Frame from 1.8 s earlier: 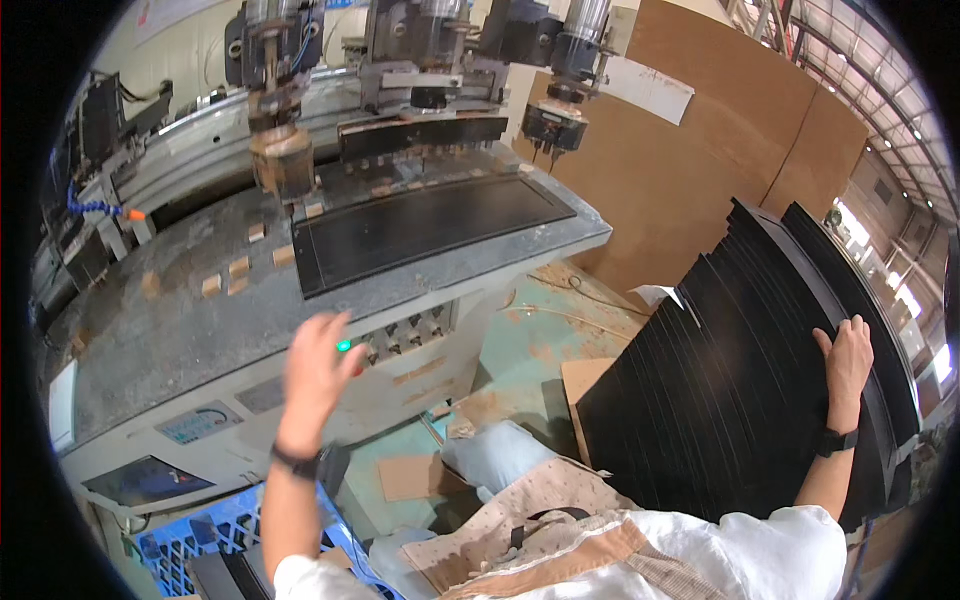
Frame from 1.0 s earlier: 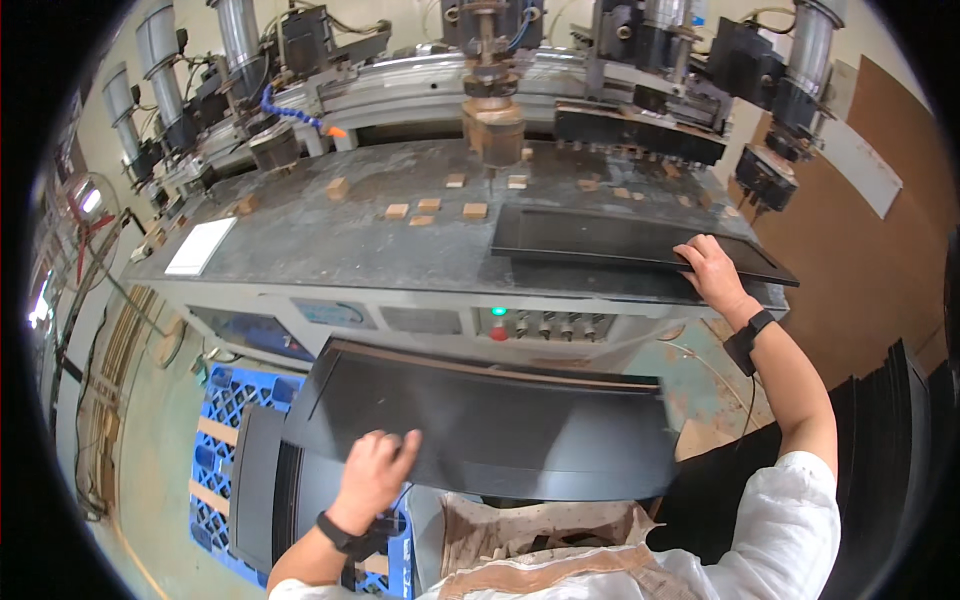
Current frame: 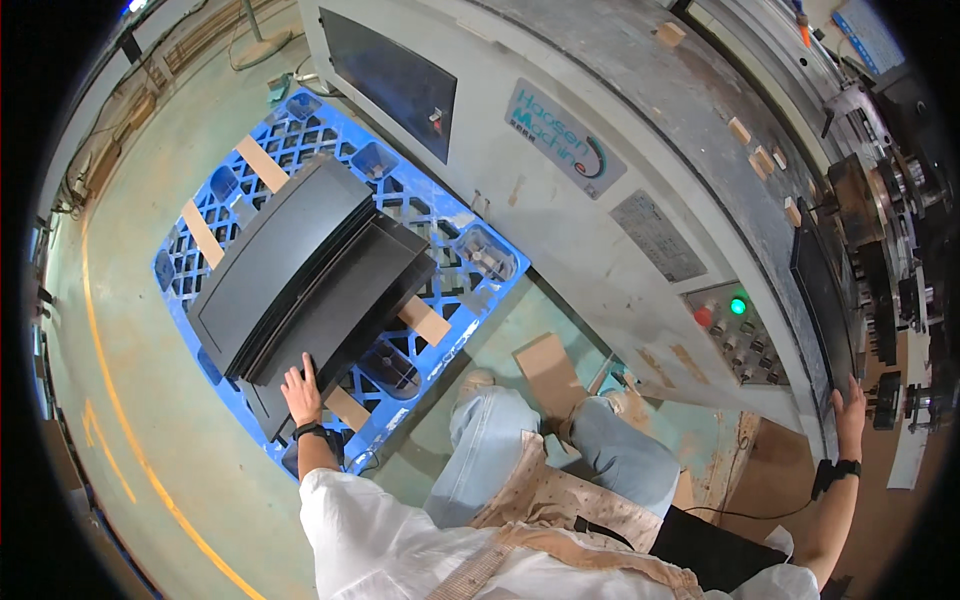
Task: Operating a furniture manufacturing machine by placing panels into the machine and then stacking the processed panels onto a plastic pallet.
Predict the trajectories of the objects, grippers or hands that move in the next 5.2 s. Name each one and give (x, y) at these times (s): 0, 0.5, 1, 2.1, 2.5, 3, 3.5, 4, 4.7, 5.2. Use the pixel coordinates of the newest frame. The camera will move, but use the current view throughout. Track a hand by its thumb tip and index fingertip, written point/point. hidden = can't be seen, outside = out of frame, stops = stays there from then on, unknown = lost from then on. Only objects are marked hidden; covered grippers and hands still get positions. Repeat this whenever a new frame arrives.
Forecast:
black rectangular panel: (825, 307) (827, 317) (831, 324) (432, 351) (326, 328) (334, 319) (327, 326) stops
black rectangular panel: hidden hidden (857, 575) (833, 332) (818, 294) (821, 304) (818, 302) (816, 301) (836, 339) (836, 339)
left hand: (305, 381)/(301, 352) (340, 346)/(329, 324) (818, 394)/(831, 363) (368, 402)/(372, 382) (297, 376)/(295, 356) (329, 360)/(327, 337) (386, 372)/(371, 353) (404, 465)/(396, 449) (519, 497)/(503, 488) (445, 411)/(445, 424)

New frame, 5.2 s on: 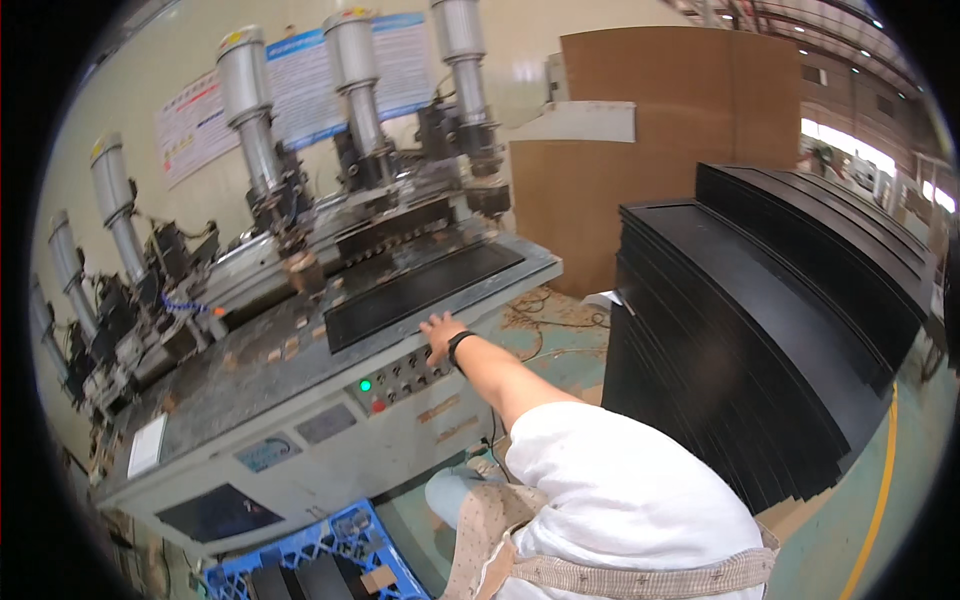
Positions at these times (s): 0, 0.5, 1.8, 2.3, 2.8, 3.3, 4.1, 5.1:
left hand: (414, 594)/(425, 598) (415, 594)/(421, 591) outside outside outside outside unknown
right hand: (431, 366)/(422, 322) (439, 358)/(425, 321) (517, 465)/(516, 467) (309, 569)/(312, 553) (334, 575)/(347, 566) (355, 576)/(364, 568) (251, 575)/(266, 567) (288, 575)/(282, 569)

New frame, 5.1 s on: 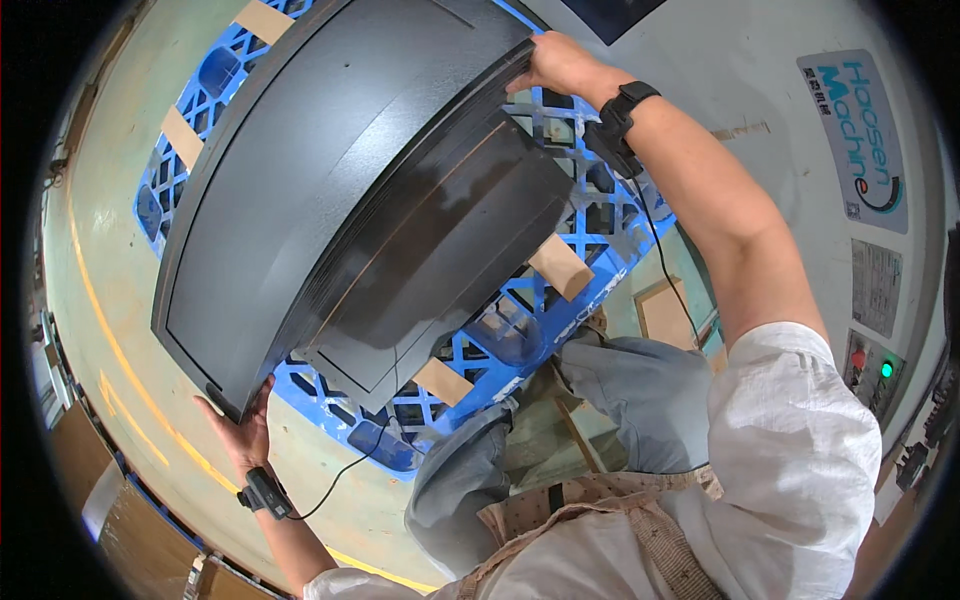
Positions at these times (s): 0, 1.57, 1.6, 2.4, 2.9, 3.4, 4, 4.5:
bundle of black panels: (322, 172) (304, 193) (304, 193) (304, 193) hidden hidden hidden hidden
bundle of black panels: (442, 262) (442, 262) (442, 262) (458, 296) (278, 292) (247, 187) (263, 199) (255, 177)
left hand: (195, 396)/(225, 370) (279, 377)/(266, 380) (281, 381)/(267, 384) (373, 407)/(354, 406) (256, 448)/(236, 431) (208, 394)/(205, 375) (249, 394)/(229, 391) (301, 433)/(274, 418)
right hand: (510, 88)/(516, 68) (520, 102)/(524, 77) (517, 114)/(523, 86) (593, 201)/(609, 186) (601, 9)/outside (455, 2)/outside (486, 32)/(519, 18) (592, 63)/(591, 41)

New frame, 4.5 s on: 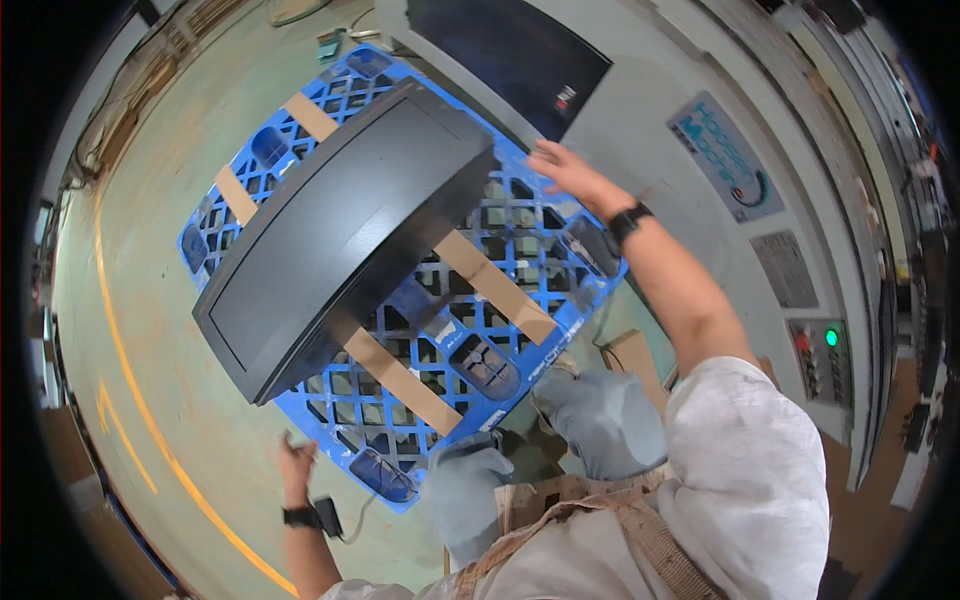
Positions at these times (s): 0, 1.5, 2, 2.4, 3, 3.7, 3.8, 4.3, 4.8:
left hand: (312, 443)/(289, 430) outside outside (549, 543)/(538, 537) (837, 545)/(837, 516) (807, 577)/(810, 555) (807, 576)/(809, 558) (798, 576)/(800, 559) (756, 447)/(747, 430)
right hand: (529, 159)/(535, 144) (662, 578)/(646, 579) outside (870, 385)/(845, 378) unknown

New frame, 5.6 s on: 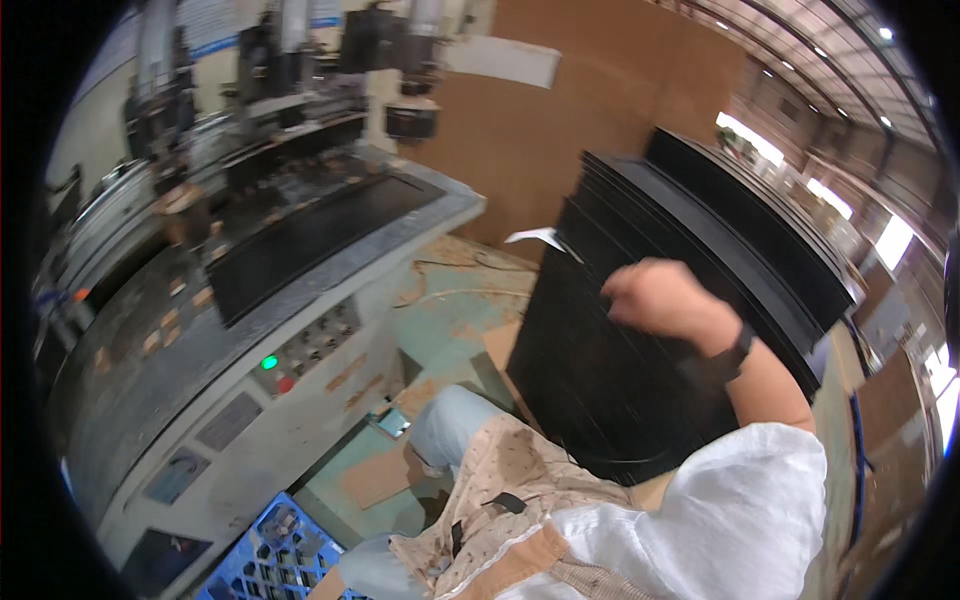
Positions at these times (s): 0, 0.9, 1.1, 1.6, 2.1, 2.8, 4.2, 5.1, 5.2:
black rectangular panel: (322, 240) (326, 244) (357, 282) (328, 476) outside outside outside stops
black rectangular panel: (727, 240) (405, 168) (382, 178) (335, 225) (297, 234) (333, 202) (319, 236) outside outside
black rectangular panel: hidden (650, 182) (650, 182) hidden hidden hidden (479, 155) (293, 244) (291, 249)
left hand: (390, 595)/(387, 597) (366, 270)/(326, 253) (374, 334)/(365, 320) (332, 552)/(318, 535) outside outside (363, 271)/(328, 254) outside outside
right hand: (613, 319)/(609, 301) (494, 157)/(474, 145) (431, 172)/(414, 165) (375, 240)/(362, 225) (370, 219)/(359, 208) (387, 194)/(375, 187) (589, 204)/(573, 182) (371, 232)/(360, 219) (379, 222)/(366, 211)

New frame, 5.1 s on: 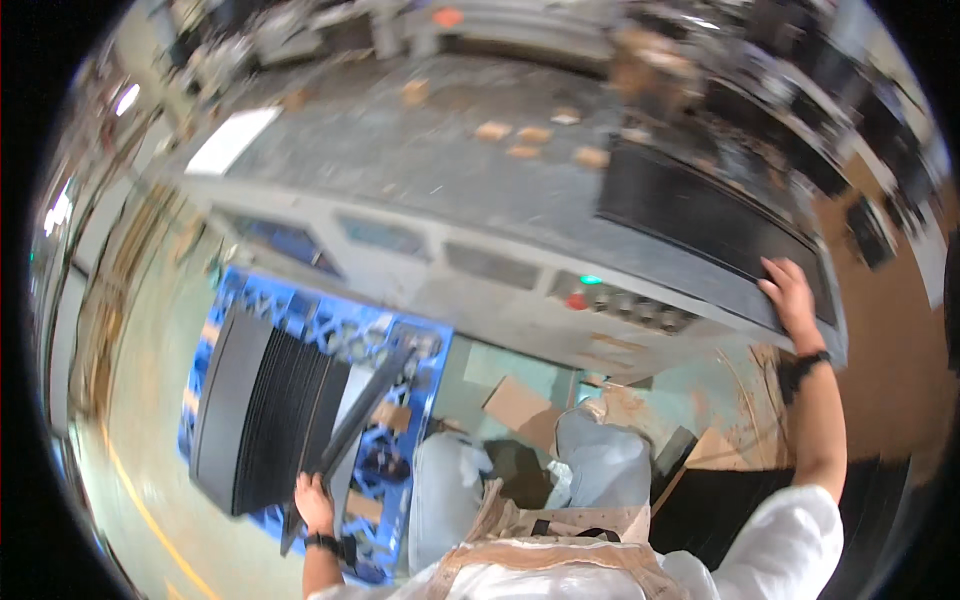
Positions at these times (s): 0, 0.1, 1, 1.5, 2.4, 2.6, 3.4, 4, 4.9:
black rectangular panel: (348, 432) (334, 454) (340, 445) (344, 435) (354, 410) (354, 410) (354, 410) hidden hidden
black rectangular panel: (717, 222) (715, 223) (742, 236) (745, 230) (695, 405) (584, 442) (327, 446) (350, 439) (388, 472)
black rectangular panel: hidden hidden hidden hidden (772, 275) (749, 258) (748, 210) (786, 224) (687, 235)
left hand: (322, 489)/(319, 476) (320, 499)/(315, 486) (347, 487)/(332, 467) (397, 348)/(390, 317) (608, 426)/(633, 406) (494, 456)/(522, 433) (326, 492)/(319, 479) (354, 482)/(330, 461) (726, 299)/(715, 239)
right hand: (768, 286)/(770, 264) (779, 286)/(780, 263) (825, 308)/(831, 282) unknown

